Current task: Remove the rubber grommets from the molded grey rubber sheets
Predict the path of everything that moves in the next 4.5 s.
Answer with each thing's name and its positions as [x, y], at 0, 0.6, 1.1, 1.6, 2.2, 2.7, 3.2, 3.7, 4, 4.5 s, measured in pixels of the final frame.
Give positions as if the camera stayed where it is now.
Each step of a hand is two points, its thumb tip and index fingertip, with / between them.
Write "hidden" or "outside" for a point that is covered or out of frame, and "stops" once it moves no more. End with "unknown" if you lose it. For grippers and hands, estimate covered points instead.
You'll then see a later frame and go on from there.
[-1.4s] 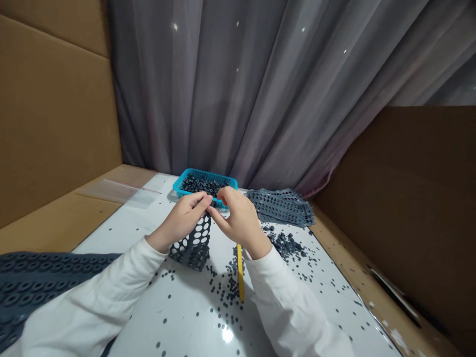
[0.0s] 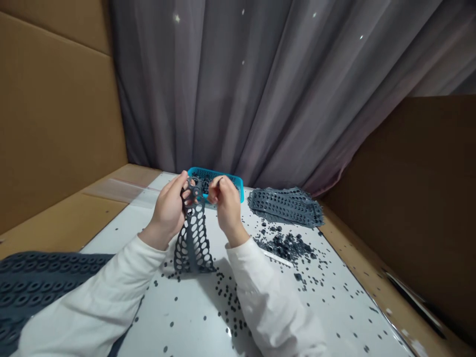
perforated grey rubber sheet: [194, 230] [201, 234] [197, 246] [207, 254] [242, 263] [243, 260] [231, 251] [234, 252] [228, 253] [228, 227]
left hand: [190, 170]/[186, 188] [206, 189]/[203, 194] [218, 196]/[201, 201] [222, 195]/[208, 198] [256, 191]/[244, 195] [251, 196]/[243, 199] [246, 200]/[239, 203] [242, 198]/[225, 206] [234, 194]/[223, 202] [216, 176]/[208, 182]
right hand: [218, 178]/[213, 192] [218, 200]/[215, 206] [212, 205]/[215, 218] [228, 200]/[227, 213] [266, 198]/[259, 209] [278, 204]/[274, 219] [241, 213]/[250, 223] [242, 213]/[251, 229] [245, 206]/[242, 222] [271, 192]/[261, 206]

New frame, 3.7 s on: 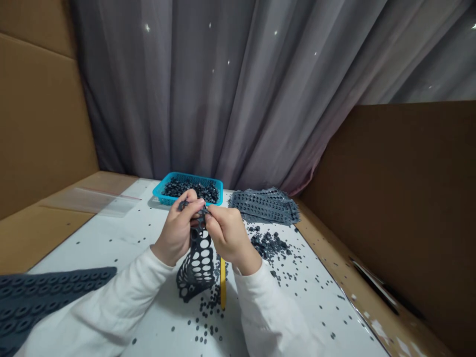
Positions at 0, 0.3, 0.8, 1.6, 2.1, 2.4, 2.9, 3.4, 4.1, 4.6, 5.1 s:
perforated grey rubber sheet: [199, 255] [196, 255] [193, 229] [271, 176] [268, 206] stops
small bunch of dark rubber grommets: hidden hidden [231, 199] [280, 219] [281, 197] [243, 207] [234, 209] [232, 206] [221, 200] [210, 194] hidden
left hand: [206, 199]/[191, 208] [202, 196]/[191, 205] [182, 179]/[174, 185] [282, 155]/[281, 153] [252, 189]/[262, 181] [242, 213]/[243, 195] [198, 184]/[196, 181] [188, 192]/[179, 182] [224, 204]/[224, 200] [215, 197]/[210, 195] [137, 207]/[136, 199]
right hand: [207, 214]/[216, 229] [214, 208]/[210, 224] [234, 192]/[227, 207] [299, 210]/[263, 231] [292, 184]/[272, 209] [254, 194]/[236, 220] [235, 209]/[236, 207] [232, 201]/[229, 205] [226, 191]/[218, 201] [243, 190]/[238, 195] [245, 195]/[243, 196]

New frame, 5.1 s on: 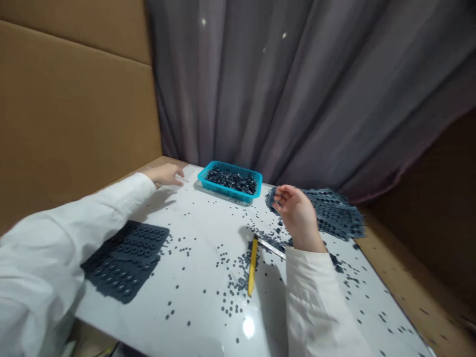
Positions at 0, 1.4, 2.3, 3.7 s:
grey rubber sheet with grommets: [115, 253] [197, 182] [216, 248] [219, 236]
left hand: [184, 186]/[184, 180] [186, 167]/[194, 157] [201, 355]/outside [220, 256]/[216, 271]
right hand: [286, 188]/[283, 190] [190, 237]/[199, 212] [221, 282]/[227, 267] [249, 246]/[244, 261]

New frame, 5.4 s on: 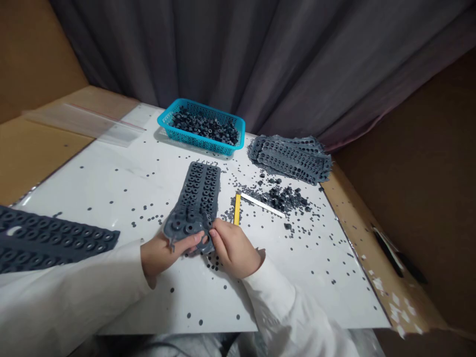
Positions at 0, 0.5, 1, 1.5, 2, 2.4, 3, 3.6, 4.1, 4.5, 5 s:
left hand: [200, 234]/[201, 236] [190, 228]/[187, 236] [200, 234]/[202, 231] [206, 241]/[207, 247] [205, 223]/[219, 224] [198, 228]/[210, 222] [198, 228]/[202, 231] [187, 228]/[196, 215] [196, 240]/[204, 221] [201, 223]/[197, 235] [204, 233]/[207, 223]
right hand: [211, 232]/[212, 242] [222, 215]/[220, 226] [232, 210]/[228, 222] [205, 232]/[210, 245] [222, 218]/[225, 231] [251, 200]/[251, 216] [244, 208]/[238, 202] [249, 199]/[252, 214] [215, 228]/[226, 231] [208, 234]/[223, 243] [204, 244]/[220, 243]

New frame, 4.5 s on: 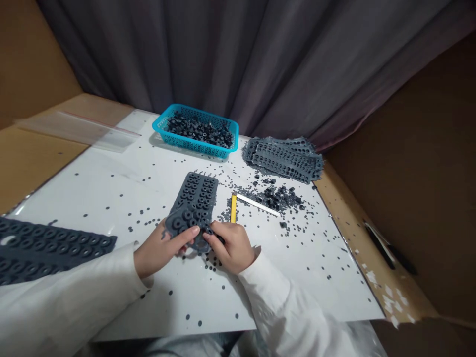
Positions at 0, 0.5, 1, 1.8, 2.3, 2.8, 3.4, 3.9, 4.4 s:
left hand: [198, 224]/[194, 237] [201, 234]/[204, 224] [202, 229]/[205, 233] [204, 238]/[207, 215] [199, 232]/[205, 231] [196, 216]/[200, 218] [189, 211]/[199, 209] [199, 230]/[197, 230] [181, 210]/[182, 206]
right hand: [205, 235]/[220, 244] [201, 244]/[218, 243] [209, 229]/[215, 247] [208, 235]/[213, 241] [232, 208]/[230, 224] [220, 124]/[218, 134] [217, 135]/[215, 137] [197, 237]/[214, 240] [195, 217]/[202, 226]

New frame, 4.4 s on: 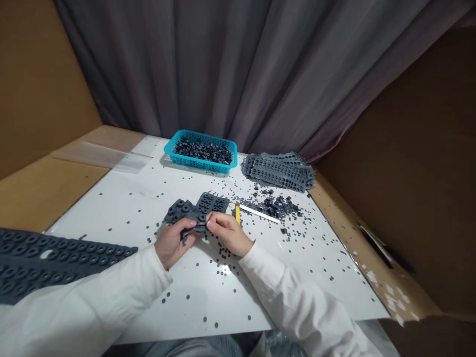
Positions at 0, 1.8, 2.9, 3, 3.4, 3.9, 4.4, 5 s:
grey rubber sheet with grommets: [199, 213] hidden [189, 216] [190, 216] [193, 218] [193, 216] stops
right hand: [209, 223]/[214, 232] [218, 204]/[219, 202] [230, 208]/[230, 204] [223, 211]/[222, 207] [200, 220]/[213, 230] [206, 214]/[213, 222] [212, 215]/[211, 218] [196, 227]/[203, 236]

